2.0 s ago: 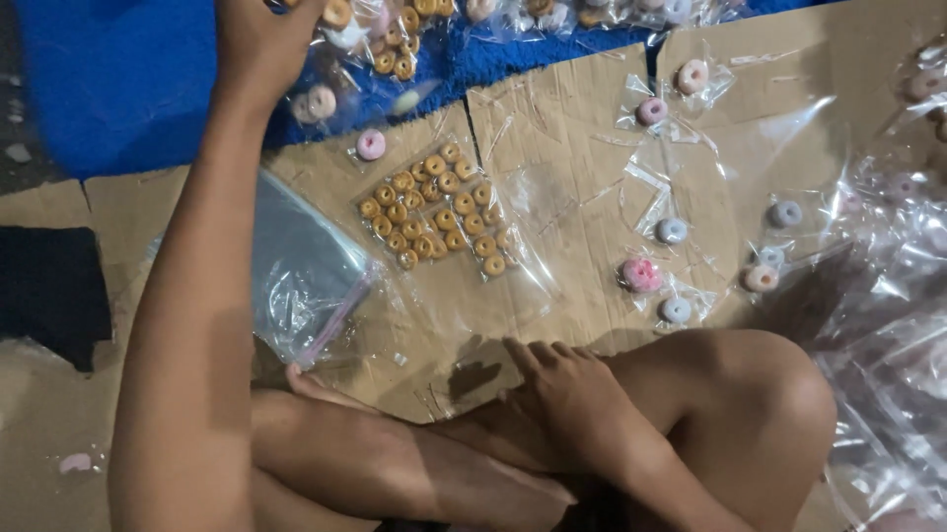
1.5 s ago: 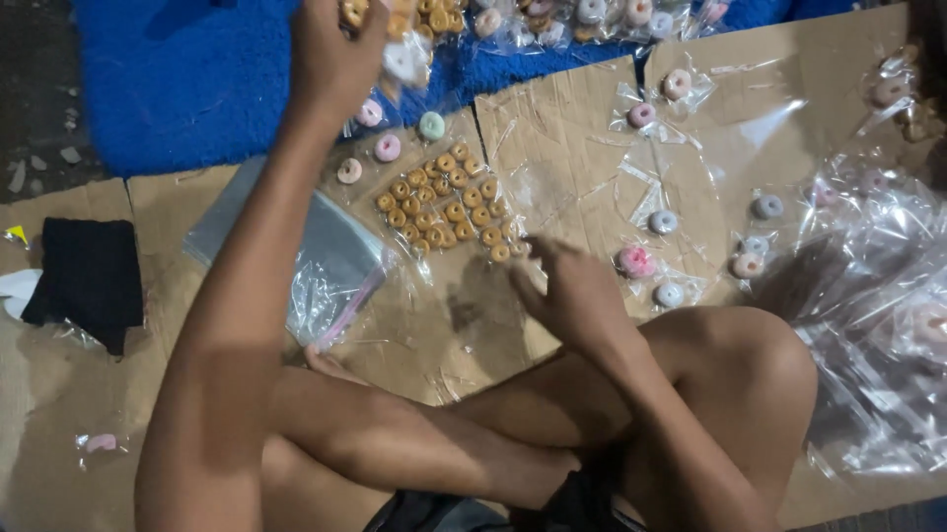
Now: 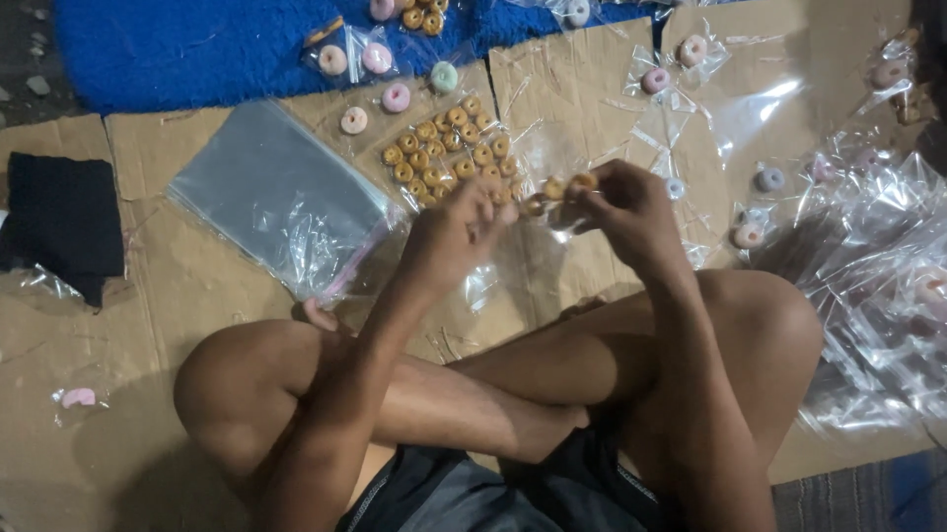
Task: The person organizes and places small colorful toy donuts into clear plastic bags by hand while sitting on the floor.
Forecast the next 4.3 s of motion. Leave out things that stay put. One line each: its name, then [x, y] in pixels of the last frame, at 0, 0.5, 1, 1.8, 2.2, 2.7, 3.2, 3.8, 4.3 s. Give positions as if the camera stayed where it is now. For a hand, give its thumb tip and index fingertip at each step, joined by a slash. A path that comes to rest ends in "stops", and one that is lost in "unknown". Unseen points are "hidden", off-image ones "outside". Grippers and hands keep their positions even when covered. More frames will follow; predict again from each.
large clear bag of brown donut packets: [448, 163] [459, 181] [454, 178] [461, 178] [466, 186] [468, 186] [466, 185] [462, 180] [463, 177]
small packet of brown toy donuts: [559, 195] [542, 264] [512, 254] [481, 244] [472, 238] [467, 242] [457, 227] stops
left hand: [515, 214]/[496, 192] [498, 271]/[494, 273] [508, 257]/[497, 258] [464, 241]/[451, 244] [503, 300]/[477, 263] [464, 275]/[440, 251] [468, 276]/[468, 255] [485, 272]/[479, 226] [481, 279]/[450, 226]
right hand: [568, 188]/[577, 184] [556, 268]/[554, 253] [517, 255]/[509, 227] [495, 260]/[497, 227] [502, 278]/[502, 266] [517, 306]/[480, 276] [517, 302]/[484, 243] [508, 303]/[505, 236] [518, 303]/[522, 265]

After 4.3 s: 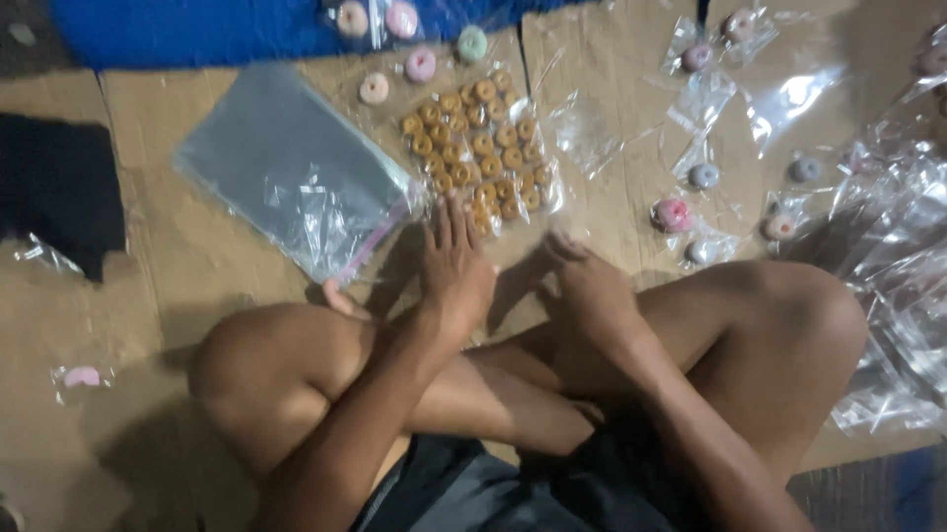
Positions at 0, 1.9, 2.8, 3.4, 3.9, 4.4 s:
large clear bag of brown donut packets: [479, 160] [480, 161] [479, 162] [466, 138] [475, 151] [483, 150]
small packet of five brown toy donuts: hidden hidden outside [590, 174] [609, 157] [550, 264]
small packet of four brown toy donuts: hidden hidden outside [583, 139] [582, 125] [582, 125]
small shiny packet of brown toy donuts: hidden hidden outside [584, 185] [592, 176] [606, 175]
left hand: [496, 267]/[466, 211] [478, 217]/[453, 243] [477, 218]/[454, 226] [496, 171]/[479, 186] [517, 259]/[512, 211] [510, 236]/[499, 245]
right hand: [534, 292]/[539, 253] [881, 95]/[923, 33] outside [609, 165]/[635, 122] [634, 155]/[621, 143] [562, 268]/[562, 248]

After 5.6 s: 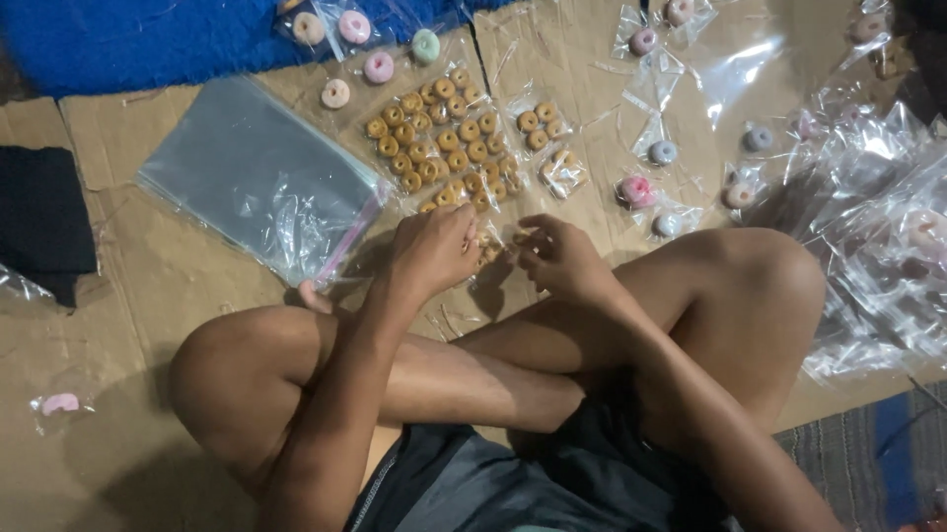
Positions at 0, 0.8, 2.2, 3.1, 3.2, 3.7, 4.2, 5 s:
large clear bag of brown donut packets: [445, 155] [450, 161] [444, 155] [443, 144] [444, 145] [447, 164] [470, 178] outside
small packet of five brown toy donuts: [500, 245] [497, 235] [495, 236] [495, 236] [495, 236] [495, 236] [495, 236] outside
left hand: [473, 241]/[462, 238] [486, 262]/[473, 244] [497, 275]/[482, 238] [501, 257]/[506, 217] [494, 259]/[503, 215] [462, 208]/[460, 198] [463, 244]/[437, 246] [467, 212]/[441, 226]
right hand: [524, 255]/[523, 226] [530, 238]/[536, 215] [580, 213]/[582, 209] [529, 193]/[551, 169] [533, 204]/[543, 192] [534, 206]/[550, 209] [524, 204]/[538, 207] outside

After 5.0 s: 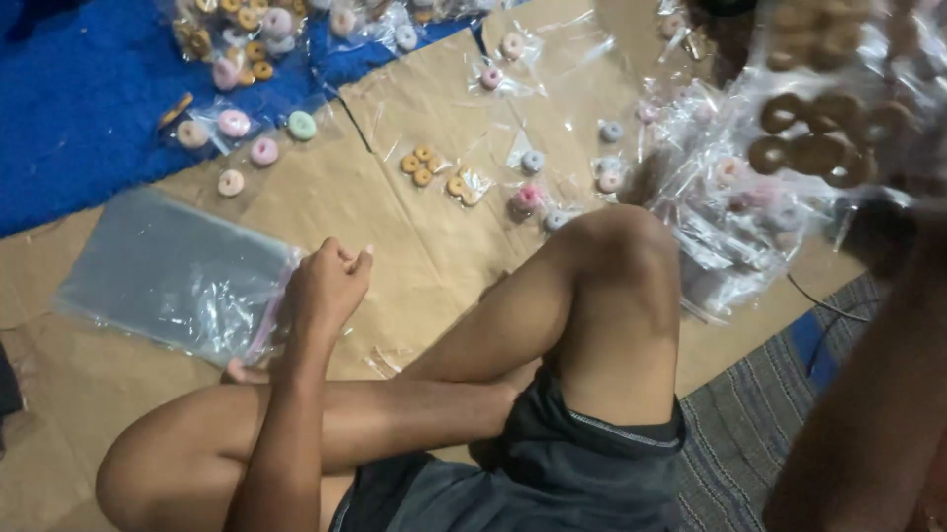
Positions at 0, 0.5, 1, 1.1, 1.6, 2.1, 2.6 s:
large clear bag of brown donut packets: [836, 81] [803, 156] stops
small packet of five brown toy donuts: [806, 137] [741, 212] [741, 212] [741, 212] [740, 207] [657, 351] [311, 177]
left hand: [365, 255]/[347, 274] [373, 262]/[350, 273] [374, 263]/[359, 270] [373, 263]/[361, 271] [377, 265]/[362, 273] [375, 260]/[361, 264] [344, 245]/[341, 238]
right hand: [870, 151]/[861, 113] [869, 217]/[848, 208] [738, 264]/[756, 245] [729, 244]/[765, 215] [700, 202]/[746, 209] [658, 377]/[642, 344] [507, 253]/[513, 215]

